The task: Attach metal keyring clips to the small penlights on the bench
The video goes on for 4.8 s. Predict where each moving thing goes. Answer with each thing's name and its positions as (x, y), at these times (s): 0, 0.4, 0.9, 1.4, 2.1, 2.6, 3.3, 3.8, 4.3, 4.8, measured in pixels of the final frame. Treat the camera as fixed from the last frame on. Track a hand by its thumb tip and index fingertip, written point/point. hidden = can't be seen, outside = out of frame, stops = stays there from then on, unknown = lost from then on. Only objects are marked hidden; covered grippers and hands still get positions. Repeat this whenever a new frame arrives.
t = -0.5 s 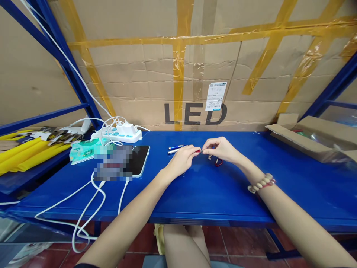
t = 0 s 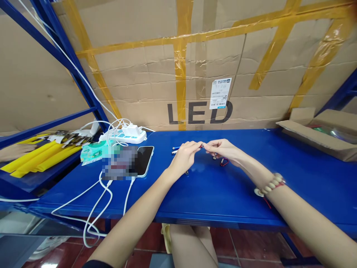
red penlight: (200, 147) (198, 146) (200, 150) (199, 146) (200, 146) (201, 151) (198, 148) (186, 143) stops
left hand: (199, 148)/(205, 146) (198, 146)/(203, 148) (202, 150)/(205, 153) (200, 148)/(205, 146) (202, 147)/(204, 154) (203, 153)/(204, 155) (202, 150)/(207, 147) (191, 139)/(194, 140) (190, 138)/(188, 136) (190, 138)/(189, 137)
right hand: (202, 146)/(203, 152) (202, 146)/(202, 144) (202, 148)/(204, 149) (200, 145)/(204, 151) (205, 150)/(203, 145) (204, 152)/(206, 152) (203, 148)/(204, 148) (213, 140)/(215, 142) (193, 159)/(184, 152) (192, 158)/(189, 159)

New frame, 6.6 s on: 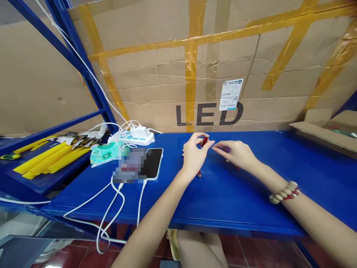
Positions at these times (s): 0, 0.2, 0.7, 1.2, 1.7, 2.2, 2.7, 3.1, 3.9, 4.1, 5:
red penlight: (205, 141) (203, 144) (198, 146) (202, 146) (206, 148) (212, 152) (210, 154) (211, 152) (211, 159) (210, 157) (206, 148)
left hand: (214, 140)/(210, 137) (212, 143)/(211, 140) (207, 142)/(207, 142) (209, 144)/(208, 143) (212, 150)/(212, 147) (214, 153)/(217, 151) (212, 155)/(214, 156) (212, 154)/(218, 152) (212, 159)/(216, 161) (211, 158)/(214, 160) (208, 149)/(212, 147)
right hand: (215, 148)/(214, 150) (217, 147)/(216, 148) (214, 151)/(214, 152) (214, 149)/(215, 150) (217, 146)/(214, 146) (218, 151)/(218, 152) (213, 153)/(216, 156) (214, 151)/(217, 157) (213, 157)/(216, 159) (213, 156)/(216, 157) (219, 142)/(220, 146)

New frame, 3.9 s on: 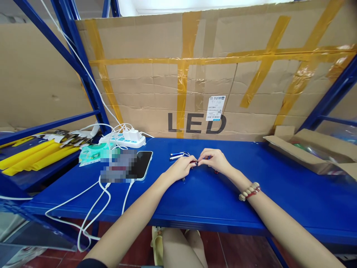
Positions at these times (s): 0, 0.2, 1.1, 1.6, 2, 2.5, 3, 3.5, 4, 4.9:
red penlight: (194, 163) (194, 162) (191, 153) (179, 149) (180, 150) (184, 152) (187, 154) (192, 150) (190, 151) (183, 157)
red carabiner keyring clip: hidden hidden hidden (214, 159) (212, 157) (198, 154) (197, 157) (201, 149) (201, 152) (197, 158)
left hand: (195, 163)/(198, 165) (195, 162)/(197, 164) (192, 154)/(196, 153) (184, 147)/(183, 144) (186, 150)/(185, 147) (189, 150)/(187, 155) (192, 152)/(188, 157) (192, 150)/(194, 155) (194, 152)/(194, 155) (184, 158)/(185, 157)
right hand: (196, 161)/(199, 163) (196, 160)/(198, 162) (202, 148)/(204, 152) (217, 158)/(216, 156) (211, 158)/(211, 159) (193, 157)/(190, 152) (193, 158)/(192, 160) (199, 149)/(194, 149) (196, 150)/(192, 149) (196, 158)/(191, 155)

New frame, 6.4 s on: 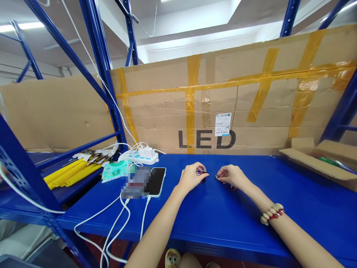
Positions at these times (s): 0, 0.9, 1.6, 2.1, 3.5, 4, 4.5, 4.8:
left hand: (209, 174)/(206, 171) (211, 177)/(208, 178) stops
right hand: (218, 179)/(218, 178) (212, 174)/(211, 172) (221, 154)/(232, 168) (220, 159)/(231, 171) (222, 156)/(227, 161) (220, 154)/(225, 160) (218, 158)/(219, 158) (214, 164)/(214, 163)

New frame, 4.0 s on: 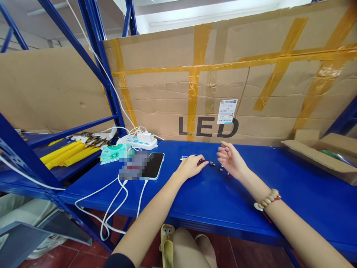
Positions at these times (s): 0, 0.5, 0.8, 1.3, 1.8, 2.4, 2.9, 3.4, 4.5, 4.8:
right hand: (221, 141)/(225, 147) (218, 145)/(218, 146) (213, 151)/(213, 150) (216, 166)/(220, 165) (214, 167)/(215, 167) (215, 169)/(216, 169) (212, 169)/(215, 171) (207, 157)/(207, 157) (218, 154)/(219, 154) (221, 167)/(222, 166)

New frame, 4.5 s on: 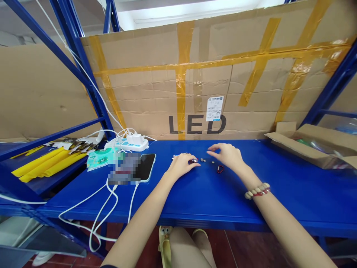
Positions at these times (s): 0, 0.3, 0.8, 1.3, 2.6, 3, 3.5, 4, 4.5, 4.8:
right hand: (208, 151)/(209, 150) (212, 163)/(213, 162) (211, 165)/(208, 163) (198, 155)/(197, 155) (206, 160)/(206, 161) (201, 158)/(203, 160) (197, 156)/(196, 157) (198, 154)/(199, 157) (201, 158)/(200, 158) (202, 159)/(202, 161)

